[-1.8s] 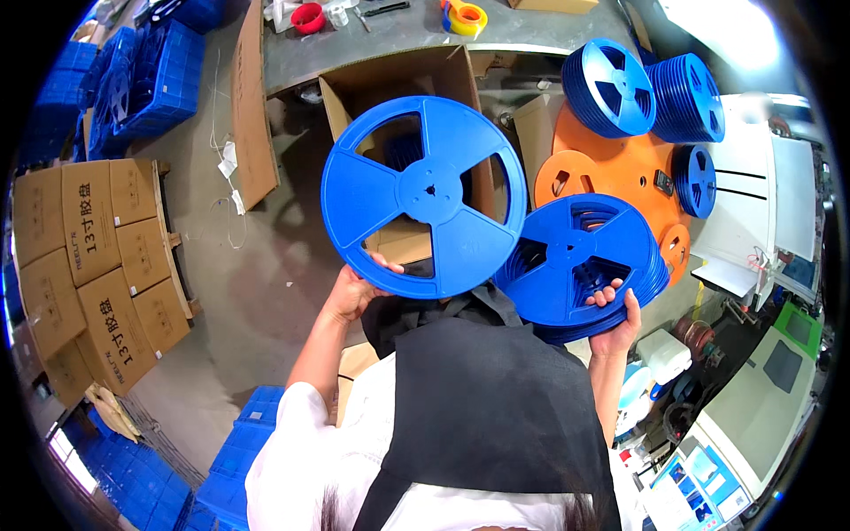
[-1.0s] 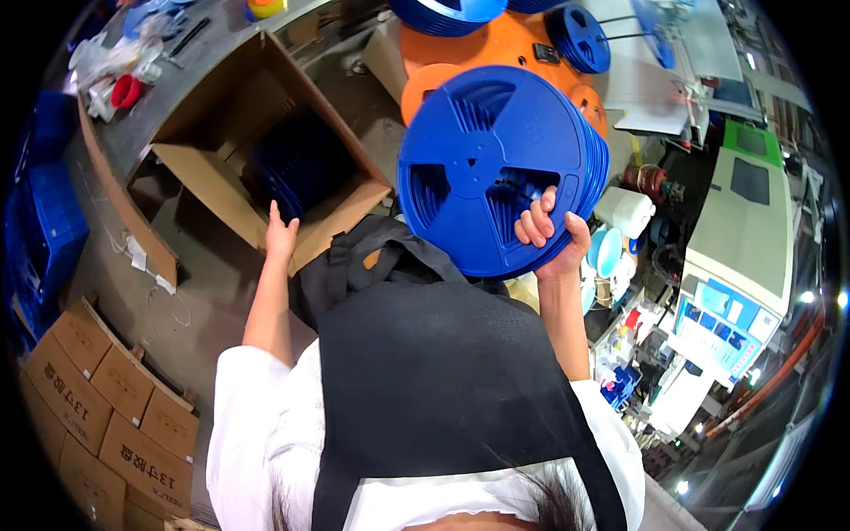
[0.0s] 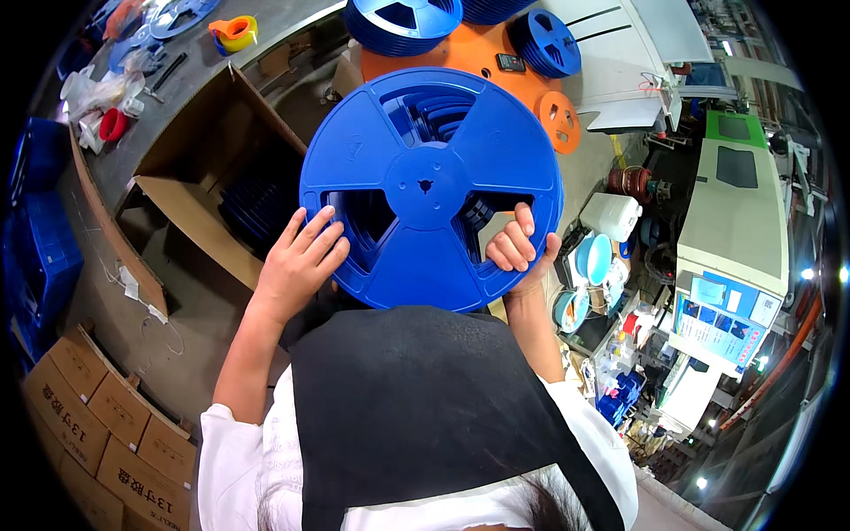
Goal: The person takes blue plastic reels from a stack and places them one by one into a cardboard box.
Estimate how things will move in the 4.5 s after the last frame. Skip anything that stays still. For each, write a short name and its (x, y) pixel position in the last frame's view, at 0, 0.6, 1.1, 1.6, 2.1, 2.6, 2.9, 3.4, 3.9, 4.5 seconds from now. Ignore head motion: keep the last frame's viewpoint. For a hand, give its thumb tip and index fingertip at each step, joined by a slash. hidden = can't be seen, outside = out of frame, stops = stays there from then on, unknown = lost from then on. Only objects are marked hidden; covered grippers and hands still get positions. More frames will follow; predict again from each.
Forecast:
blue plastic reel: (426, 186) (435, 185) (307, 159) (269, 194) (227, 242) (220, 228) (220, 228) hidden hidden hidden
blue plastic reel: hidden hidden hidden (433, 181) (430, 188) (458, 179) (457, 177) (467, 197) (454, 166) (425, 115)
blue plastic reel: hidden hidden hidden hidden hidden hidden hidden hidden (550, 238) (590, 229)
stack of blue reels: (432, 190) (442, 191) (470, 186) (455, 197) (452, 201) (465, 180) (462, 179) (465, 191) (538, 253) (568, 236)
left hand: (331, 256)/(343, 243) (323, 257)/(338, 239) (284, 283)/(284, 261) (269, 300)/(267, 281) (248, 261)/(241, 263) (286, 229)/(278, 192) (335, 229)/(362, 205) (339, 244)/(332, 256) (388, 201)/(380, 196) (374, 169)/(388, 130)
right hand: (560, 234)/(534, 231) (564, 214)/(535, 209) (522, 173)/(499, 168) (525, 183)/(505, 180) (523, 203)/(501, 202) (594, 243)/(563, 237) (602, 242)/(572, 238) (598, 252)/(571, 244) (574, 259)/(564, 256) (624, 315)/(607, 305)

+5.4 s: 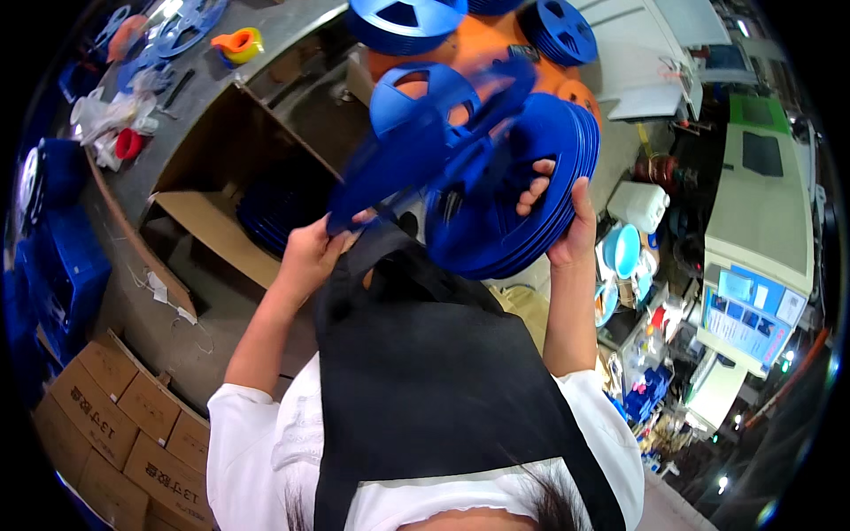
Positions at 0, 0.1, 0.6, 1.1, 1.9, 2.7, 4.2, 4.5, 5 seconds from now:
blue plastic reel: (428, 143) (391, 154) (296, 196) (226, 251) (231, 231) hidden hidden hidden hidden
blue plastic reel: (498, 183) (498, 187) (452, 192) (452, 196) (458, 182) (345, 168) (228, 230) (252, 227) hidden
blue plastic reel: hidden hidden hidden hidden hidden (499, 198) (459, 197) (456, 176) (429, 188)
stack of blue reels: (513, 186) (514, 190) (470, 199) (467, 199) (460, 184) (508, 203) (468, 208) (459, 178) (430, 182)
left hand: (346, 239)/(356, 221) (332, 254)/(334, 230) (286, 289)/(284, 267) (250, 277)/(243, 273) (344, 241)/(364, 226) (298, 278)/(299, 259) (253, 259)/(240, 259) (271, 236)/(242, 211) (299, 242)/(306, 231)
right hand: (585, 175)/(540, 163) (563, 174)/(528, 167) (542, 179)/(517, 180) (533, 190)/(507, 192) (598, 239)/(567, 232) (567, 194)/(528, 183) (524, 208)/(507, 195) (582, 235)/(555, 206) (571, 218)/(542, 199)

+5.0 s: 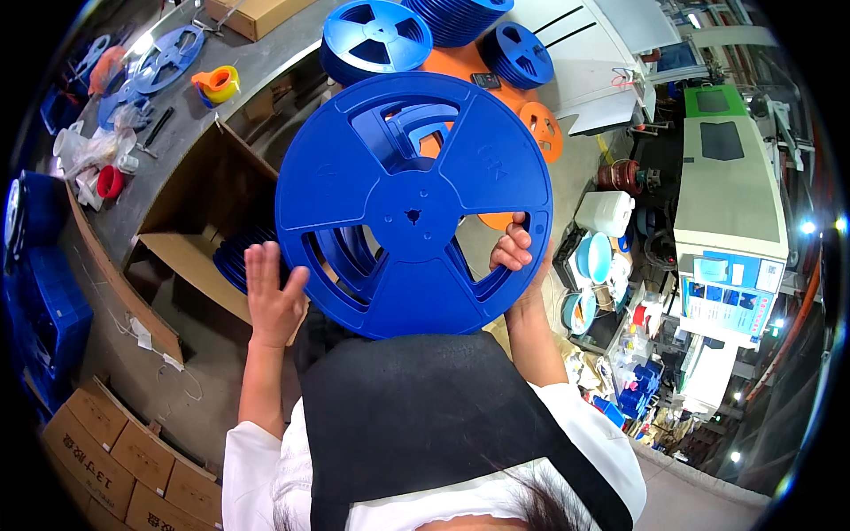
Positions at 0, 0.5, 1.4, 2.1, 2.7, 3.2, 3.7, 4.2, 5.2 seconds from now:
blue plastic reel: (413, 216) (416, 225) (379, 141) (387, 143) stops
blue plastic reel: hidden hidden (562, 227) (507, 208) (424, 179) (358, 209) (347, 196) (323, 224) (257, 245)
stack of blue reels: (414, 210) (425, 221) (564, 230) (509, 208) (431, 190) (380, 206) (374, 196) (369, 213) (343, 193)
left hand: (294, 277)/(304, 263) (317, 283)/(336, 269) (354, 182)/(352, 181) (381, 211)/(391, 175) (339, 247)/(351, 233) (300, 283)/(307, 273) (348, 192)/(344, 180) (291, 222)/(303, 204) (225, 305)/(230, 288)
right hand: (545, 227)/(518, 214) (549, 233)/(516, 219) (626, 292)/(610, 269) (601, 250)/(572, 232) (549, 197)/(505, 186) (510, 213)/(450, 205) (371, 280)/(364, 252) (372, 288)/(359, 274) (383, 227)/(375, 208)

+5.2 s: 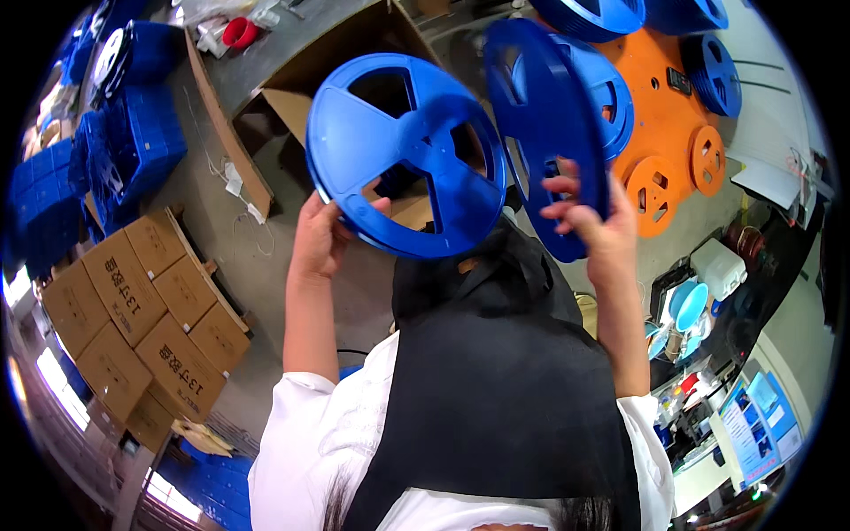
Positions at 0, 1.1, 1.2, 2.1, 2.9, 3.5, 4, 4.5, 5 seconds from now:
blue plastic reel: (418, 146) (335, 163) (335, 162) (352, 161) (352, 161) hidden hidden hidden hidden
stack of blue reels: (547, 137) (591, 180) (590, 181) (580, 147) (516, 157) (600, 214) (632, 260) (618, 252) (595, 248)
left hand: (348, 193)/(358, 175) (341, 189)/(321, 174) (341, 185)/(322, 171) (333, 171)/(328, 161) (490, 177)/(489, 166) (471, 168)/(467, 168) (523, 196)/(533, 183) (649, 255)/(648, 199) (593, 231)/(598, 215)
right hand: (581, 200)/(570, 169) (661, 205)/(626, 189) (658, 211)/(623, 194) (695, 240)/(667, 212) (654, 232)/(611, 215) (687, 321)/(670, 297) (675, 338)/(680, 324) (667, 318)/(670, 306) (655, 310)/(647, 295)

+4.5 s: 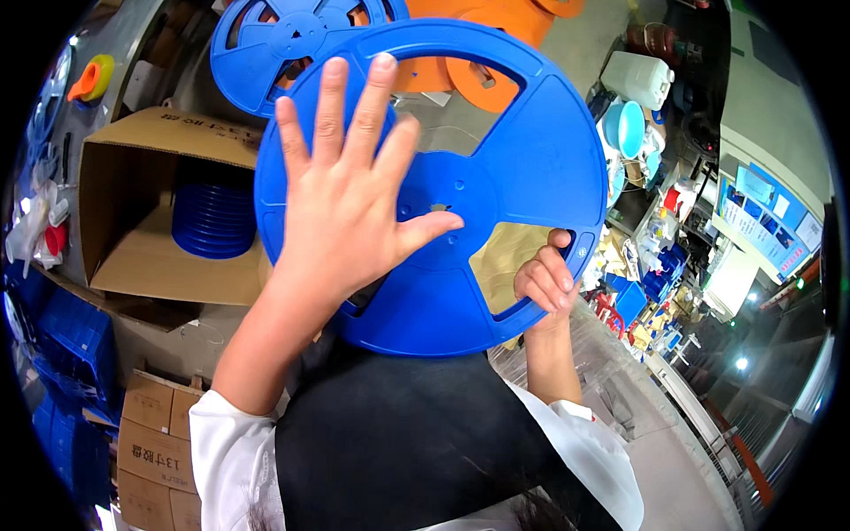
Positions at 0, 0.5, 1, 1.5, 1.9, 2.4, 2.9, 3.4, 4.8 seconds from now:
stack of blue reels: (438, 206) (397, 229) (377, 226) (355, 211) (311, 42) (332, 64) (496, 153) (529, 281) (541, 303)
tan woven sack: (507, 265) (507, 265) (507, 265) (507, 265) (507, 265) (507, 265) (507, 265) (507, 265) (532, 275)
left hand: (456, 219)/(407, 129) (378, 212)/(373, 185) (349, 203)/(351, 182) (312, 193)/(318, 172) (265, 48)/(231, 23) (271, 99)/(239, 79) (392, 134)/(365, 73) (487, 238)/(513, 184) (523, 276)/(525, 273)
right hand: (568, 246)/(561, 237) (549, 233)/(518, 233) (532, 219)/(498, 220) (495, 186)/(470, 185) (416, 26)/(422, 23) (433, 46)/(419, 38) (562, 211)/(571, 198) (540, 331)/(539, 320) (542, 323)/(547, 320)

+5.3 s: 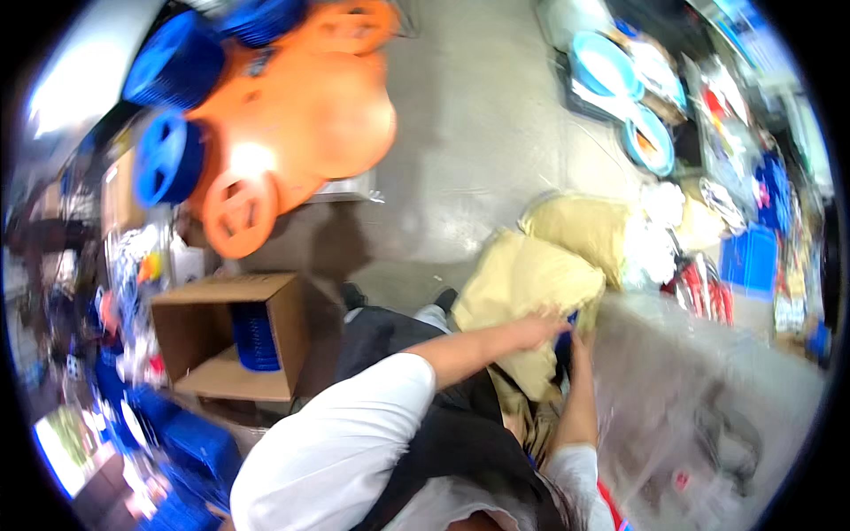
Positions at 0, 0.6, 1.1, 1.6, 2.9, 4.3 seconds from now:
stack of blue reels: (169, 158) (169, 158) (169, 158) (184, 155) (183, 302) (247, 234)
blue plastic reel: hidden (159, 164) (159, 164) (183, 155) (166, 309) (187, 273)
tan woven sack: (525, 299) (520, 279) hidden hidden hidden hidden
left hand: (537, 326)/(551, 319) (310, 323)/(306, 309) (301, 374)/(295, 370) (291, 355)/(288, 351) (191, 341)/(164, 298) (196, 326)/(187, 319)
right hand: (565, 323)/(574, 315) (441, 250)/(447, 239) (197, 211)/(192, 192) (207, 198)/(205, 190) (170, 282)/(187, 290) (279, 216)/(278, 210)

